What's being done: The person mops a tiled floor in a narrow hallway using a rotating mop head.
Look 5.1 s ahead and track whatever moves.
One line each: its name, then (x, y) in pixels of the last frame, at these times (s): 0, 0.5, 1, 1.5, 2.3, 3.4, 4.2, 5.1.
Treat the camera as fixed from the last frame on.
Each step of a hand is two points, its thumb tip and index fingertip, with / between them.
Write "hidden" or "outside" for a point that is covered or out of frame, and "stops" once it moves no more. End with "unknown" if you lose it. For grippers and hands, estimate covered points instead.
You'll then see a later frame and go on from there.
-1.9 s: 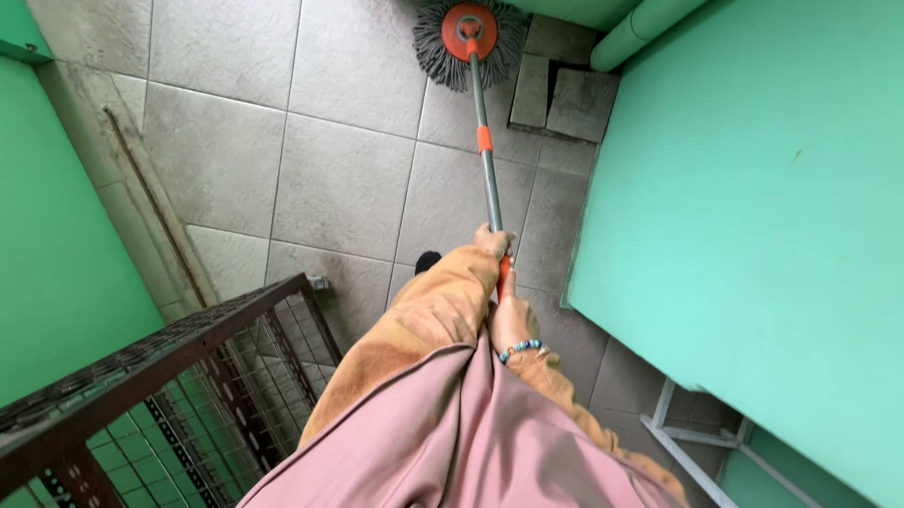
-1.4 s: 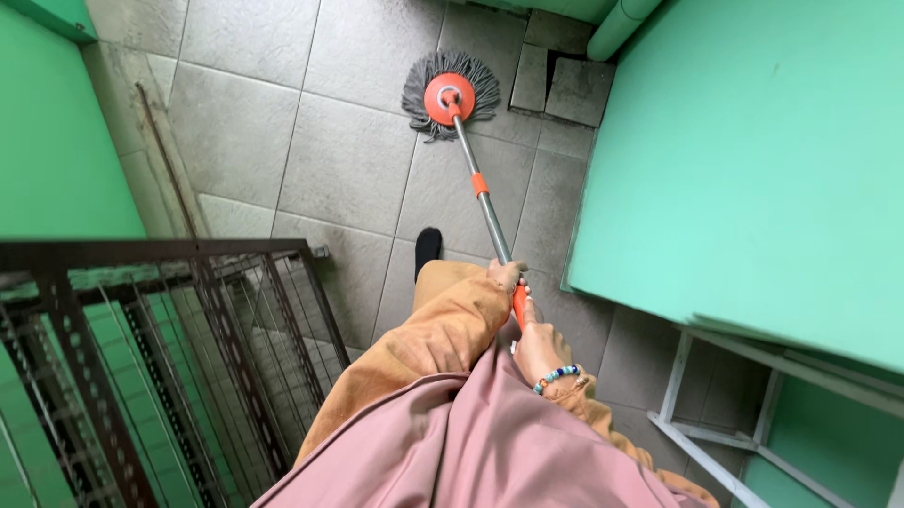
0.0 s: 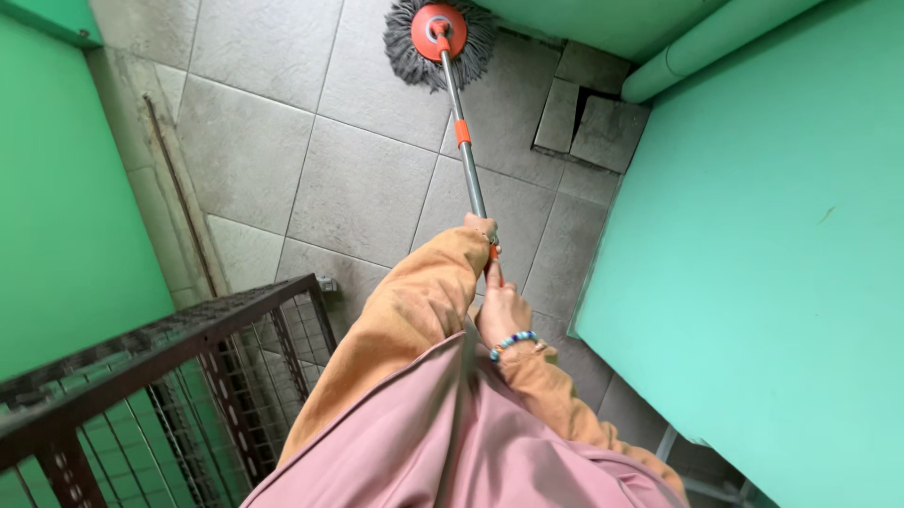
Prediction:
orange and grey spin mop: (462, 131) (497, 169) (545, 298) (538, 314) (521, 186) (507, 278) (475, 148) (427, 381)
left hand: (489, 225)/(491, 230) (514, 259)/(519, 271) (554, 354)/(559, 361) (540, 377)/(540, 382) (521, 267)/(517, 269) (529, 350)/(533, 354) (510, 229)/(506, 230) (513, 389)/(502, 388)
right hand: (491, 304)/(500, 256) (523, 337)/(528, 318) (574, 474)/(595, 431) (556, 505)/(576, 449) (513, 355)/(534, 310) (543, 447)/(542, 401) (520, 301)/(519, 278) outside/(528, 481)

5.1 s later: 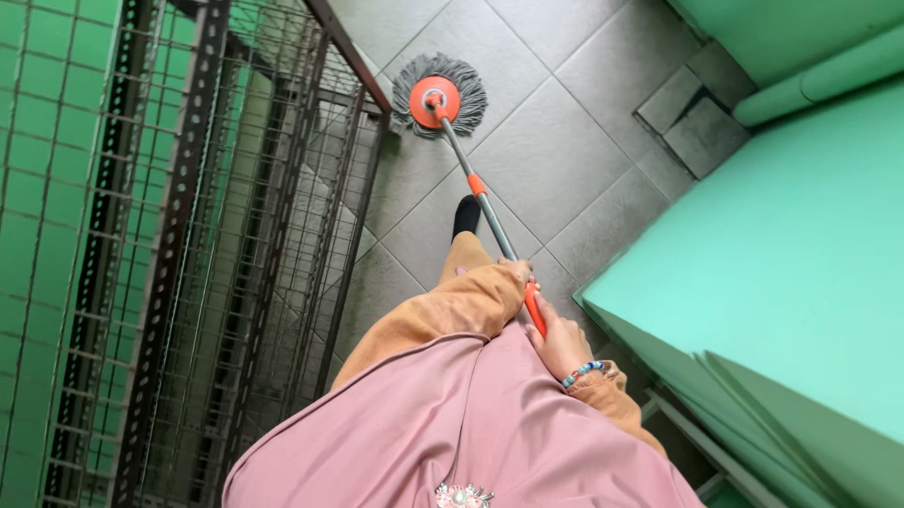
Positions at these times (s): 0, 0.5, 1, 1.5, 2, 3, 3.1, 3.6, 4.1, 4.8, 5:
orange and grey spin mop: (476, 185) (457, 104) outside outside (485, 119) (482, 257) (468, 273) (521, 319) (564, 321) (591, 131) (612, 65)
left hand: (531, 260)/(519, 258) (519, 172)/(512, 185) (453, 62)/(452, 68) (459, 84)/(454, 88) (545, 200)/(537, 202) (511, 332)/(506, 329) (500, 340)/(498, 341) (545, 391)/(540, 399) (579, 402)/(573, 405) (588, 225)/(580, 240) (578, 181)/(586, 192)
right hand: (530, 328)/(536, 287) (525, 223)/(521, 193) (454, 81)/(450, 47) (471, 108)/(460, 71) (564, 260)/(555, 213) (487, 436)/(512, 382) (478, 447)/(500, 397) outside/(544, 465) (544, 491)/(566, 448) (567, 260)/(584, 228) (578, 178)/(594, 156)

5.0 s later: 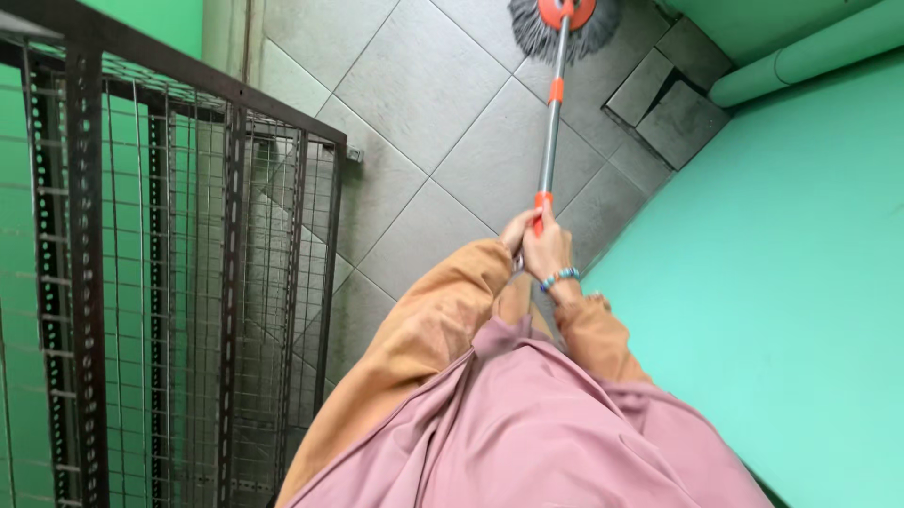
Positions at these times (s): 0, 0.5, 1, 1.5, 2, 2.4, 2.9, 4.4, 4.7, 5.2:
orange and grey spin mop: (557, 90) (518, 117) (443, 273) (448, 300) (497, 190) (535, 87) (525, 158) (513, 480) (520, 465) (579, 357)
left hand: (538, 208)/(548, 219) (471, 242)/(476, 260) (374, 393)/(372, 402) (405, 397)/(405, 396) (437, 277)/(451, 264) (453, 189)/(460, 196) (461, 260)/(465, 264) outside outside (541, 458)/(534, 433)
right hand: (529, 221)/(545, 195) (472, 251)/(473, 233) (381, 392)/(376, 398) (378, 370)/(373, 373) (432, 273)/(427, 276) (459, 177)/(455, 182) (459, 255)/(460, 255) outside outside (529, 409)/(528, 415)

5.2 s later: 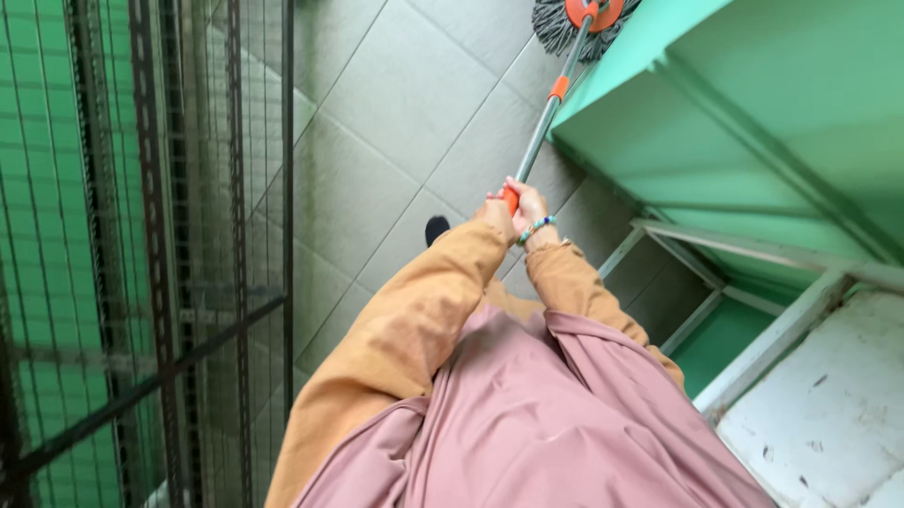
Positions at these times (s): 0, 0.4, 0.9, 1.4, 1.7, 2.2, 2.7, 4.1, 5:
orange and grey spin mop: (559, 87) (533, 103) (496, 135) (530, 86) (456, 142) (395, 143) outside outside outside
left hand: (523, 221)/(515, 203) (474, 250)/(464, 227) (419, 282)/(421, 258) (477, 234)/(478, 228) (422, 309)/(421, 287) (426, 305)/(410, 283) (407, 129)/(403, 135) outside outside
right hand: (509, 177)/(507, 184) (464, 211)/(464, 217) (416, 240)/(421, 248) (476, 195)/(484, 201) (413, 263)/(423, 265) (393, 261)/(397, 261) (391, 89)/(393, 91) outside outside

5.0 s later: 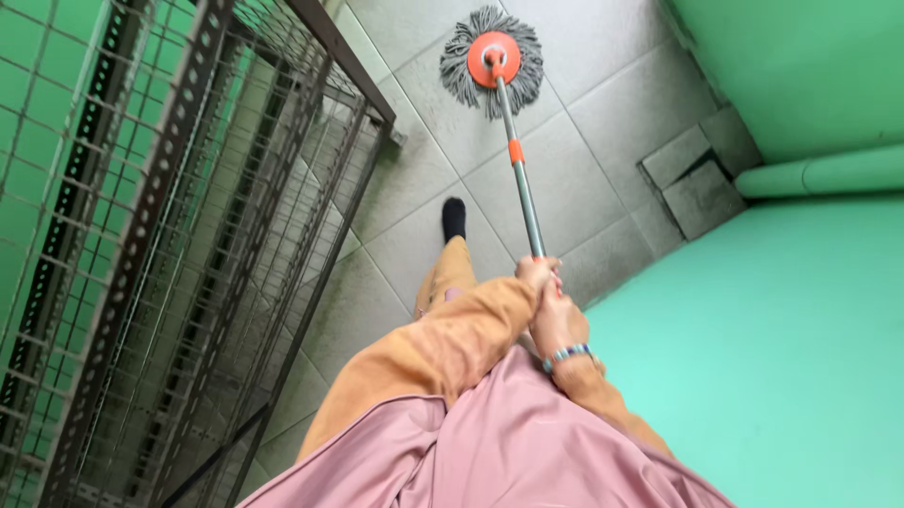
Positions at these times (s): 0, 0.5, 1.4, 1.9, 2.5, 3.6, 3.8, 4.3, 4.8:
orange and grey spin mop: (516, 151) (500, 14) outside outside outside outside outside outside outside
left hand: (558, 260)/(552, 265) (543, 142)/(539, 146) (510, 29)/(508, 36) outside outside outside outside outside outside
right hand: (541, 302)/(551, 280) (525, 151)/(534, 138) (487, 36)/(502, 24) outside outside outside outside outside outside

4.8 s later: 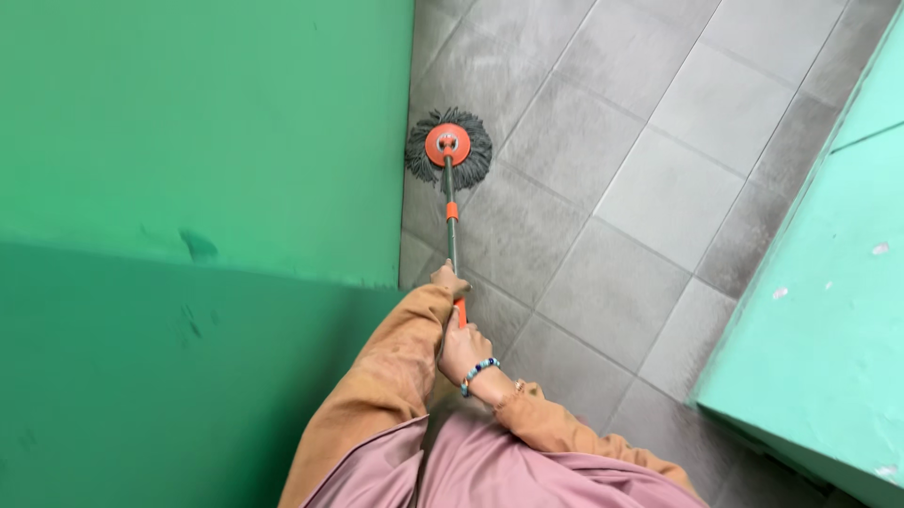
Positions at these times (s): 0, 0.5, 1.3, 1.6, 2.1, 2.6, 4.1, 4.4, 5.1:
orange and grey spin mop: (452, 212) (457, 192) (465, 50) (466, 43) outside outside outside outside outside
left hand: (471, 283)/(446, 251) (492, 282)/(466, 252) (499, 149)/(466, 128) (506, 143)/(476, 129) (475, 73)/(450, 53) (490, 64)/(466, 39) (503, 21)/(490, 4) outside outside
right hand: (445, 345)/(460, 304) (476, 322)/(485, 284) (476, 146)/(490, 106) (489, 123)/(493, 98) (449, 57)/(457, 37) (468, 49)/(479, 34) outside outside outside

